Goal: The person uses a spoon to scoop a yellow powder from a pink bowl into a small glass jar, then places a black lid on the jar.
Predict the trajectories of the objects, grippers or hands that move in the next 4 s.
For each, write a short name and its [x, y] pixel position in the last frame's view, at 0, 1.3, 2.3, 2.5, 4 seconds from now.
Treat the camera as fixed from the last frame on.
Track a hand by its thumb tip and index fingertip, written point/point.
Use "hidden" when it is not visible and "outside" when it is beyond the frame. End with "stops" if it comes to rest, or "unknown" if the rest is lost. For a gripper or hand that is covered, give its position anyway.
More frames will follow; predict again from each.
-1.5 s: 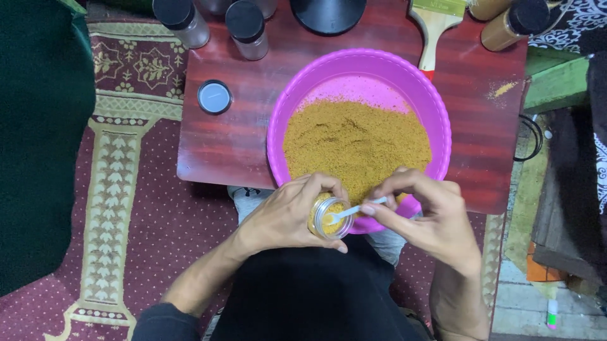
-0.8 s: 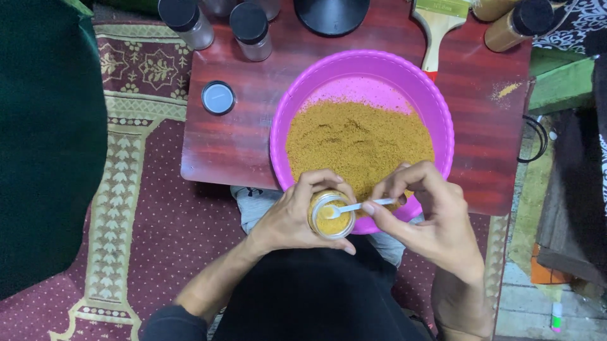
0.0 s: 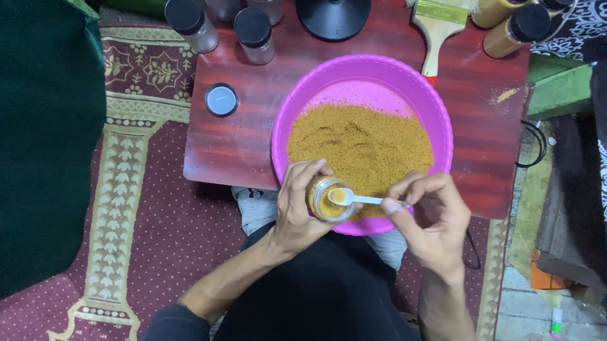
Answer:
small glass jar: [331, 200] [324, 195] [334, 203] [332, 197] [224, 148]
small white plastic spoon: [366, 200] [391, 193] hidden hidden [405, 190]
left hand: [355, 202]/[322, 161] [352, 211]/[329, 171] [352, 223]/[340, 177] [353, 224]/[335, 172] [228, 165]/[208, 126]
right hand: [384, 199]/[404, 203] [392, 196]/[402, 197] [383, 199]/[383, 195] [380, 197]/[380, 191] [247, 169]/[238, 128]

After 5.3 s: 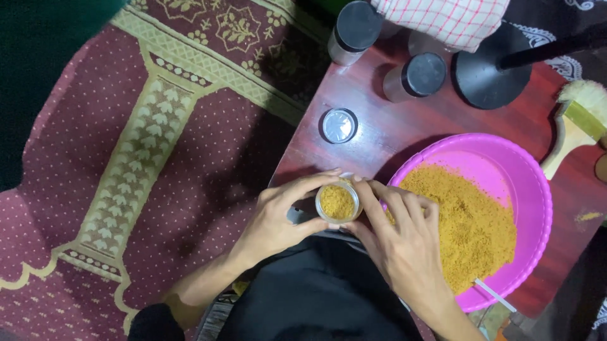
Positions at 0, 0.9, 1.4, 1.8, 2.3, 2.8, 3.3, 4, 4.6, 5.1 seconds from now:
small glass jar: [338, 202] [342, 195] [343, 193] [340, 200] [339, 190] [339, 191] [381, 225] [474, 263] [476, 271] [471, 264]
small white plastic spoon: [493, 295] [493, 295] [493, 295] [493, 295] [493, 295] [493, 295] [493, 295] [493, 295] [503, 299] [505, 277]
left hand: [337, 224]/[336, 176] [340, 217]/[339, 172] [330, 217]/[320, 172] [330, 215]/[339, 171] [340, 224]/[334, 155] [340, 204]/[335, 162] [383, 239]/[380, 193] [461, 274]/[484, 235] [466, 287]/[488, 247] [462, 282]/[481, 238]
right hand: [344, 220]/[358, 182] [346, 219]/[357, 174] [377, 206]/[396, 179] [355, 225]/[355, 182] [367, 208]/[354, 177] [360, 209]/[357, 180] [406, 225]/[412, 215] [529, 281]/[530, 280] [519, 311]/[527, 286] [514, 285]/[518, 280]

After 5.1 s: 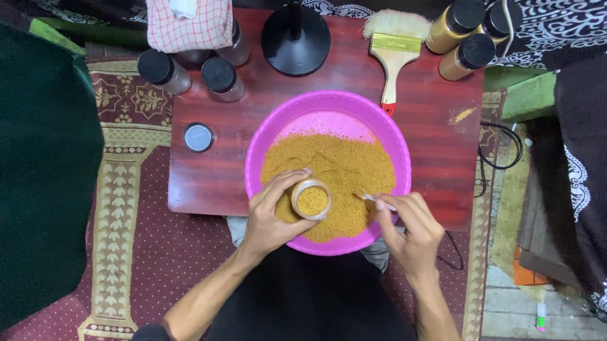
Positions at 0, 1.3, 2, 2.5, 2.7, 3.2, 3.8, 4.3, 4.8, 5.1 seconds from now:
small glass jar: [311, 200] [269, 180] [321, 195] [278, 187] [280, 188] [321, 194] [273, 186] [323, 198] [290, 190] [305, 194]
small white plastic spoon: [376, 201] [352, 193] [332, 204] [353, 194] [348, 194] [337, 203] [353, 200] [339, 209] [354, 203] [365, 194]
left hand: [323, 218]/[304, 176] [295, 195]/[260, 161] [335, 211]/[314, 173] [301, 207]/[272, 164] [304, 203]/[276, 167] [334, 210]/[316, 173] [296, 207]/[266, 163] [330, 212]/[322, 177] [309, 214]/[285, 168] [313, 207]/[300, 174]
right hand: [376, 204]/[378, 198] [348, 190]/[346, 192] [342, 213]/[340, 209] [351, 196]/[350, 189] [348, 190]/[344, 193] [340, 205]/[336, 202] [350, 202]/[350, 199] [345, 213]/[344, 208] [349, 207]/[349, 201] [375, 191]/[370, 192]

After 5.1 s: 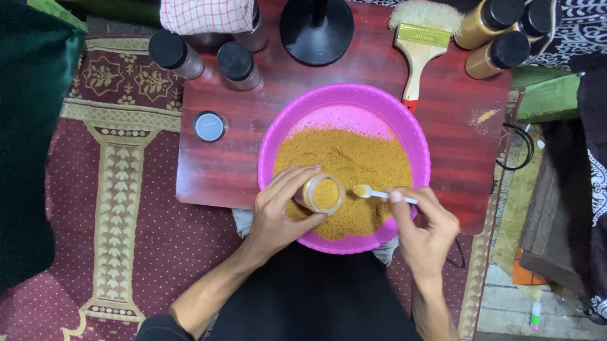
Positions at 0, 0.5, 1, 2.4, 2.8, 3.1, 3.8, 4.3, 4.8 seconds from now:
small glass jar: [322, 193] [322, 190] [315, 200] [312, 187] [332, 195] [336, 197] [324, 190] [336, 192] [323, 186]
small white plastic spoon: [383, 195] [390, 201] [372, 204] [372, 190] [401, 202] [362, 208] [386, 186] [362, 203] [377, 189]
left hand: [329, 206]/[319, 172] [335, 208]/[316, 168] [330, 213]/[312, 175] [327, 199]/[314, 164] [337, 209]/[332, 172] [349, 216]/[337, 174] [336, 207]/[323, 170] [349, 211]/[335, 171] [333, 199]/[321, 164]
right hand: [394, 192]/[388, 194] [400, 204]/[399, 199] [377, 209]/[378, 203] [375, 191]/[371, 191] [417, 202]/[409, 200] [376, 217]/[377, 213] [398, 184]/[391, 185] [368, 213]/[368, 209] [382, 187]/[378, 188]

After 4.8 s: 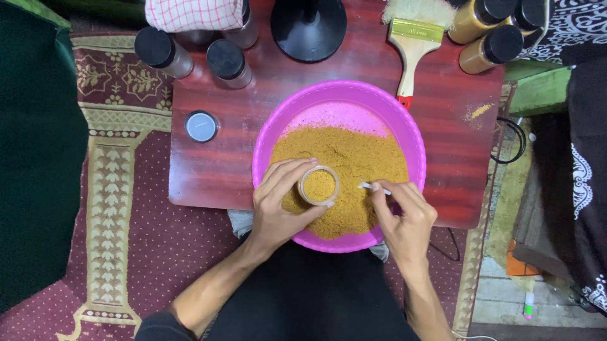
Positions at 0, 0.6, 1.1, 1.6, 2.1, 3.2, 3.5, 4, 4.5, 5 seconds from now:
small glass jar: [319, 186] [336, 190] [308, 180] [332, 191] [326, 189] [248, 185] [255, 186] [259, 185] [266, 184] [276, 187]
small white plastic spoon: [374, 188] [353, 201] [371, 193] [394, 203] [395, 192] [389, 194] stops
left hand: [330, 198]/[316, 163] [345, 205]/[338, 168] [324, 193]/[304, 159] [337, 203]/[328, 169] [340, 204]/[324, 168] [274, 192]/[239, 167] [279, 194]/[244, 165] [280, 194]/[250, 164] [286, 193]/[256, 161] [295, 197]/[269, 165]
right hand: [379, 185]/[374, 186] [362, 200]/[357, 209] [372, 189]/[369, 190] [408, 202]/[404, 200] [402, 192]/[401, 191] [329, 233]/[294, 206] [340, 198]/[340, 195] [342, 213]/[364, 175] [406, 189]/[384, 172] [349, 221]/[376, 184]

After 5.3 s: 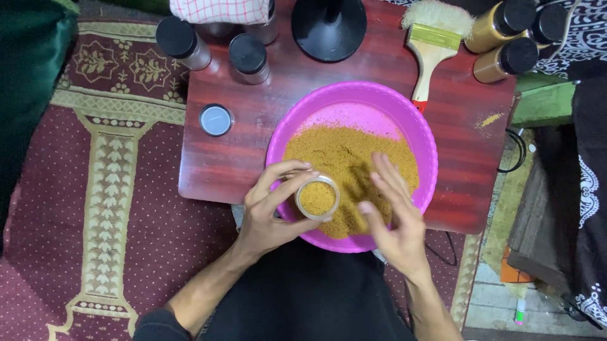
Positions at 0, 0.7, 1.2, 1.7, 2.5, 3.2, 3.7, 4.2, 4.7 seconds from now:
small glass jar: [318, 197] [214, 177] [216, 173] [217, 169] [215, 169] [217, 168] [212, 169] [209, 160] [209, 160]
left hand: [329, 214]/[316, 175] [224, 189]/[197, 158] [221, 186]/[197, 154] [219, 182]/[196, 151] [223, 190]/[198, 154] [215, 188]/[196, 152] [200, 179]/[186, 153] [202, 182]/[181, 143] [207, 141]/[192, 101]
right hand: [361, 202]/[368, 172] [231, 187]/[214, 154] [242, 184]/[220, 154] [242, 177]/[220, 146] [231, 191]/[224, 151] [234, 192]/[233, 152] [234, 183]/[225, 151] [230, 170]/[216, 143] [217, 119]/[213, 108]

